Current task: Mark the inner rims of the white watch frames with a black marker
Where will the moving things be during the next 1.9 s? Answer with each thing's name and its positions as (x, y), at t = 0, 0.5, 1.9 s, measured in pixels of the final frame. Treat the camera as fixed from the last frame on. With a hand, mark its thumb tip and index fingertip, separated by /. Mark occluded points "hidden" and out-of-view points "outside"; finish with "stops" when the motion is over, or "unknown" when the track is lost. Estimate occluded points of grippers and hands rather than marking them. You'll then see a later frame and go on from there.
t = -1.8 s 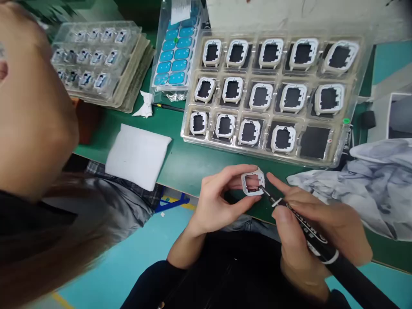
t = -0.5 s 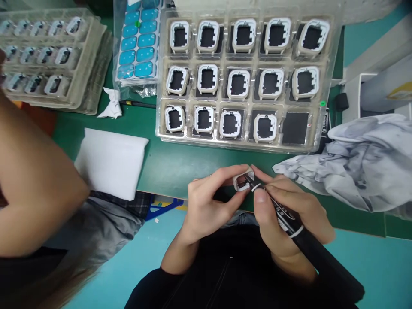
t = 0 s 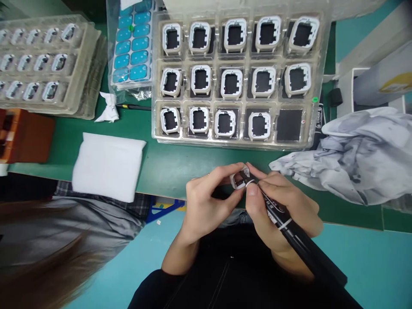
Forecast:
left hand: (211, 184)/(214, 166) (212, 185)/(214, 167) (226, 200)/(213, 166)
right hand: (217, 180)/(217, 192) (216, 180)/(218, 190) (221, 191)/(228, 207)

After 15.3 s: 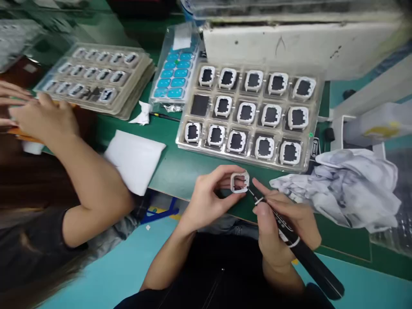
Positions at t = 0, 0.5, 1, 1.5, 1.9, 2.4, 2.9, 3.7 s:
black marker: (296, 244) (284, 235) (282, 233) (281, 236) (283, 240) (287, 241) (288, 240) (290, 242)
white watch frame: (239, 182) (239, 187) (238, 188) (238, 190) (238, 191) (238, 192) stops
left hand: (214, 191)/(212, 171) (212, 191)/(217, 177) (212, 192)/(217, 178) (212, 190)/(216, 180) (213, 191)/(215, 179) (215, 196)/(216, 179) (223, 206)/(216, 178) (216, 195)/(217, 179)
right hand: (222, 199)/(228, 201) (220, 193)/(225, 194) (220, 189)/(224, 194) (220, 190)/(224, 194) (220, 191)/(223, 196) (221, 194)/(225, 199) stops

